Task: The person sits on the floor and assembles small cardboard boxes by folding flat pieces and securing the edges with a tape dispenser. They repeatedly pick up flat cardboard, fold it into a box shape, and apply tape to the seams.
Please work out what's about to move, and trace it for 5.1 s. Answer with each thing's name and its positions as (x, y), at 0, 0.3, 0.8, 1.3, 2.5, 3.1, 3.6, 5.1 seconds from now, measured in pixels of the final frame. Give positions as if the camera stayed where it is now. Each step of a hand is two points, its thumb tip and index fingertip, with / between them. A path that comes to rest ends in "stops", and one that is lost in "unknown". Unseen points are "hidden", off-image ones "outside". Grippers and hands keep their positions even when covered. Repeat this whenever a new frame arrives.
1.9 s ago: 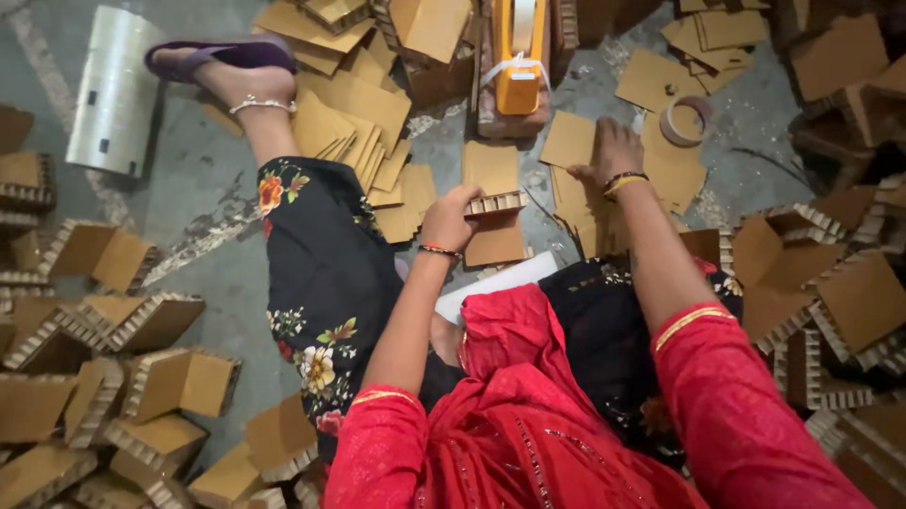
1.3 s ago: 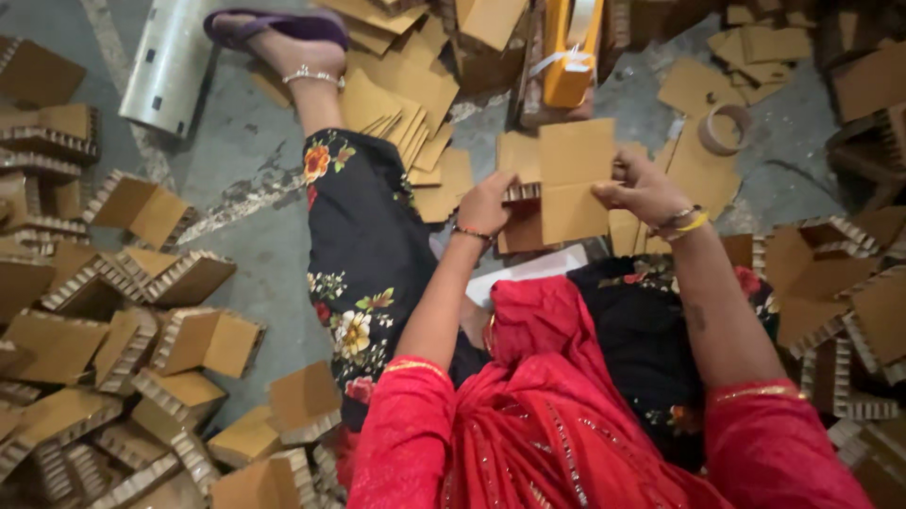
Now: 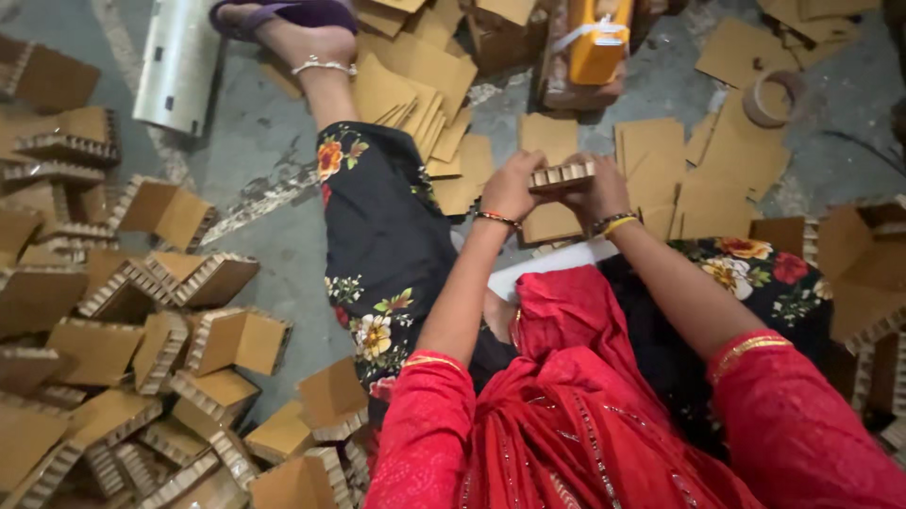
L-shaped honeycomb cardboard piece: (561, 187) (562, 173) (564, 173) (565, 167) (576, 139) (580, 133) (585, 168) (570, 147)
thin creased cardboard sheet: (553, 212) (553, 201) (551, 200) (548, 196) (563, 167) (571, 164) (562, 203) (563, 174)
left hand: (555, 194)/(544, 167) (549, 175)/(541, 148) (553, 180)/(540, 148) (529, 164)/(540, 137) (556, 115)/(571, 98) (552, 121)/(571, 104) (562, 172)/(573, 154) (546, 137)/(565, 109)
right hand: (558, 192)/(570, 166) (555, 178)/(573, 152) (554, 181)/(577, 161) (558, 177)/(587, 155) (586, 149)/(594, 164) (599, 74)/(600, 78) (599, 136)/(601, 126) (635, 9)/(632, 21)

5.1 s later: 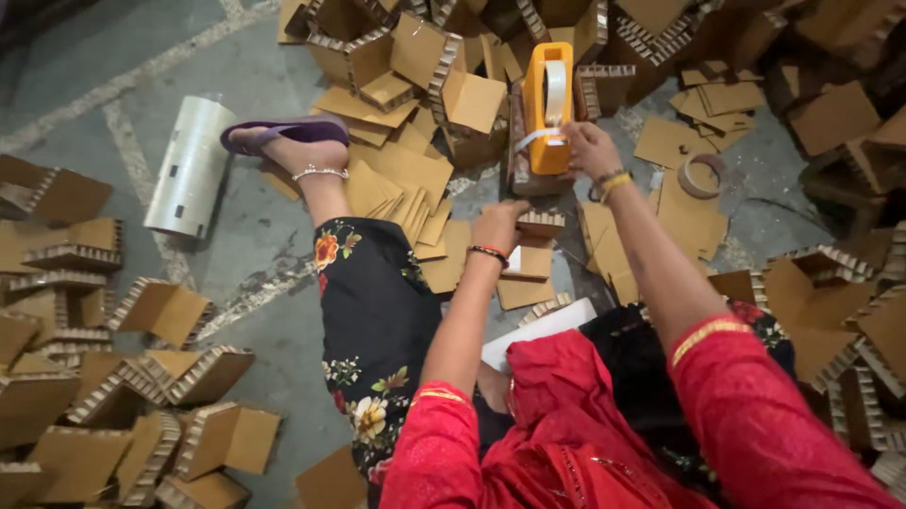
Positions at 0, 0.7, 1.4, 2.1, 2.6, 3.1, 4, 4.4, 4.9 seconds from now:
L-shaped honeycomb cardboard piece: (535, 235) (542, 224) (542, 234) (554, 245) (540, 236) (543, 230) (542, 218) (542, 213) (547, 196)
left hand: (514, 227)/(527, 204) (524, 211)/(535, 194) (522, 213)/(536, 206) (548, 265)/(550, 249) (526, 229)/(534, 202) (527, 230)/(537, 210) (521, 219)/(538, 199) (525, 210)/(538, 196) (526, 208)/(539, 192)
right hand: (571, 126)/(570, 135) (547, 222)/(559, 240) (546, 191)/(551, 184) (558, 215)/(557, 206) (538, 244)/(542, 216) (543, 241)/(549, 218) (563, 165)/(562, 177) (547, 233)/(549, 243) (546, 173)/(545, 175)

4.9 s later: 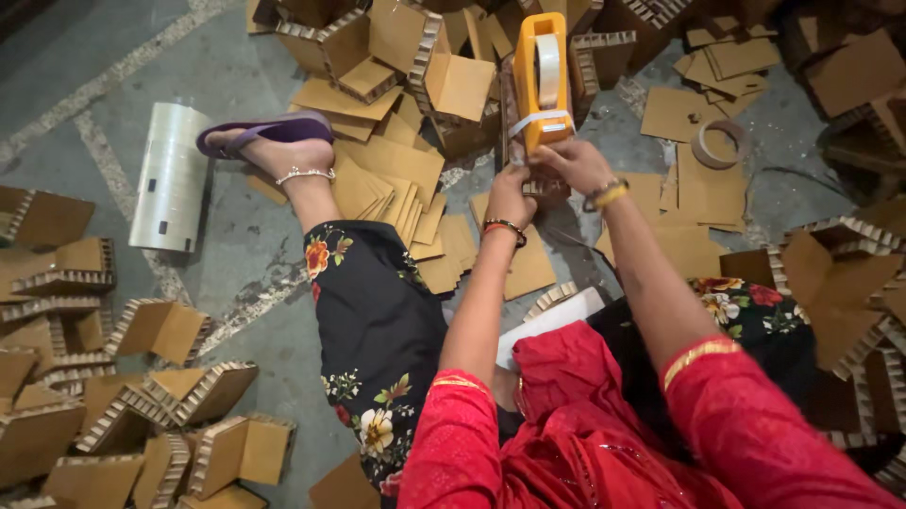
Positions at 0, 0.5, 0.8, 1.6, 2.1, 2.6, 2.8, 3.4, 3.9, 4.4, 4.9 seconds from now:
L-shaped honeycomb cardboard piece: (545, 181) (548, 213) (553, 229) hidden hidden hidden hidden hidden hidden hidden hidden
L-shaped honeycomb cardboard piece: hidden hidden hidden hidden (825, 153) (538, 261) (534, 279) (517, 272) (500, 252) stops
left hand: (524, 195)/(537, 177) (534, 227)/(539, 216) (542, 248)/(548, 234) (376, 174)/(360, 164) (495, 259)/(492, 250) (484, 239)/(486, 219) (500, 251)/(488, 211) (506, 271)/(510, 241) (482, 249)/(486, 224) stops
right hand: (543, 156)/(543, 157) (548, 201)/(538, 191) (556, 197)/(551, 195) (834, 89)/(905, 65) (884, 132)/outside (559, 243)/(542, 225) (550, 261)/(533, 244) (517, 264)/(515, 222) outside outside (812, 219)/(904, 188)

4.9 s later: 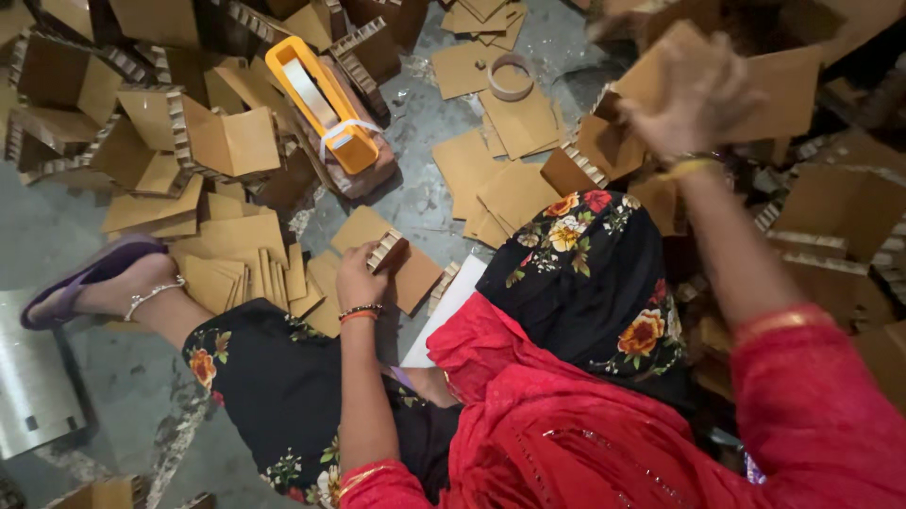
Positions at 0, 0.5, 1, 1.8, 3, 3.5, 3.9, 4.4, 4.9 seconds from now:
L-shaped honeycomb cardboard piece: (399, 266) (391, 265) (398, 264) (413, 256) (427, 258) (423, 254) (423, 249) (415, 232) (413, 231)
thin creased cardboard sheet: hidden hidden hidden (448, 179) (440, 271) (436, 270) (432, 269) (423, 250) (421, 242)
L-shaped honeycomb cardboard piece: (662, 78) (605, 92) (605, 92) hidden hidden hidden hidden hidden hidden
L-shaped honeycomb cardboard piece: (772, 95) (575, 103) stops
left hand: (384, 269)/(377, 244) (379, 266)/(367, 244) (384, 267)/(375, 243) (389, 259)/(383, 236) (406, 276)/(401, 236) (402, 263)/(399, 240) (398, 266)/(399, 239) (386, 237)/(392, 210) (385, 225)/(390, 197)
right hand: (628, 102)/(678, 41) (752, 88)/(823, 49) (767, 102)/(767, 105) (463, 165)/(454, 154) (430, 264)/(408, 237) (427, 251)/(408, 221) (431, 246)/(414, 221) (391, 146)/(391, 140) (410, 196)/(421, 207)

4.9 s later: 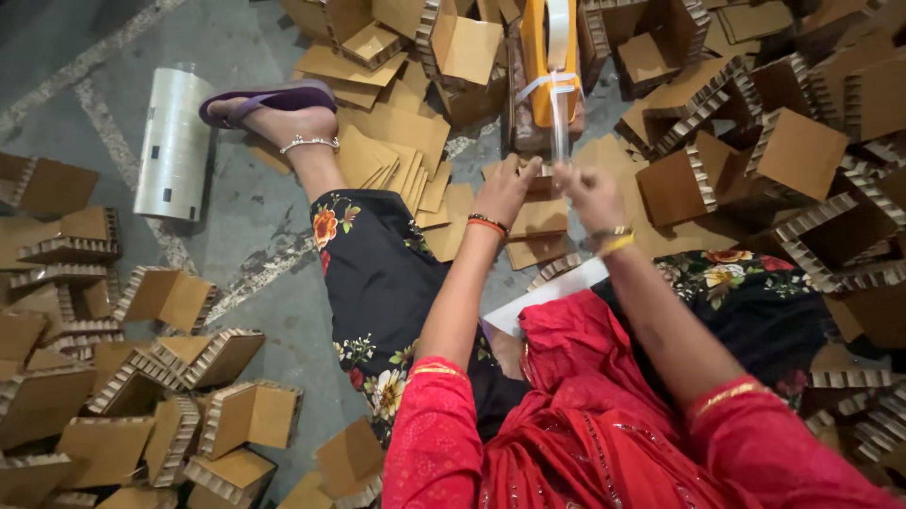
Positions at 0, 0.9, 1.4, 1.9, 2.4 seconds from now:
L-shaped honeycomb cardboard piece: (539, 202) (551, 198) (550, 214) (499, 186) (528, 205)
thin creased cardboard sheet: (539, 216) (547, 216) (516, 205) (487, 194) (523, 220)
left hand: (517, 183)/(537, 160) (530, 197)/(546, 181) (526, 228)/(534, 217) (500, 221)/(463, 214) (528, 267)/(505, 275)
right hand: (562, 168)/(562, 184) (555, 152)/(557, 148) (571, 171)/(559, 176) (533, 206)/(538, 175) (555, 203)/(552, 172)

